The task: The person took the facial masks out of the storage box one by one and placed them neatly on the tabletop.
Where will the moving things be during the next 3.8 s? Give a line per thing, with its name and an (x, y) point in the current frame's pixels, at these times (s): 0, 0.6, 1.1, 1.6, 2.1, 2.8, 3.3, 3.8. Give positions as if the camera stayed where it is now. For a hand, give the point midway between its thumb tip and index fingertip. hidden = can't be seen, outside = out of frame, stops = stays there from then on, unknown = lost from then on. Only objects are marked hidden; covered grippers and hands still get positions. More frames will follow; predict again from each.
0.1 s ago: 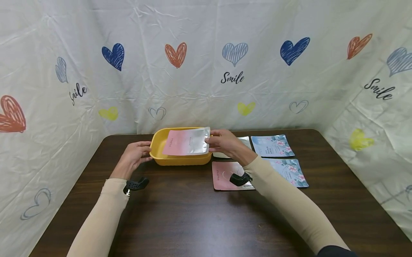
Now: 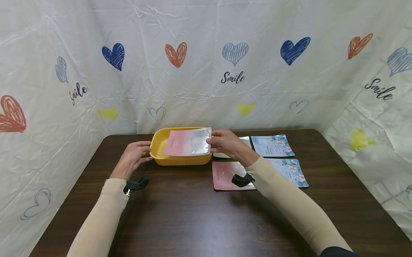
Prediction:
pink and silver facial mask packet: (188, 142) (202, 147) (211, 151) (219, 157) (227, 166) (236, 181) (241, 194) (243, 206)
right hand: (211, 138) (226, 143) (238, 145) (246, 152) (254, 161) (261, 175) (266, 187) (268, 196)

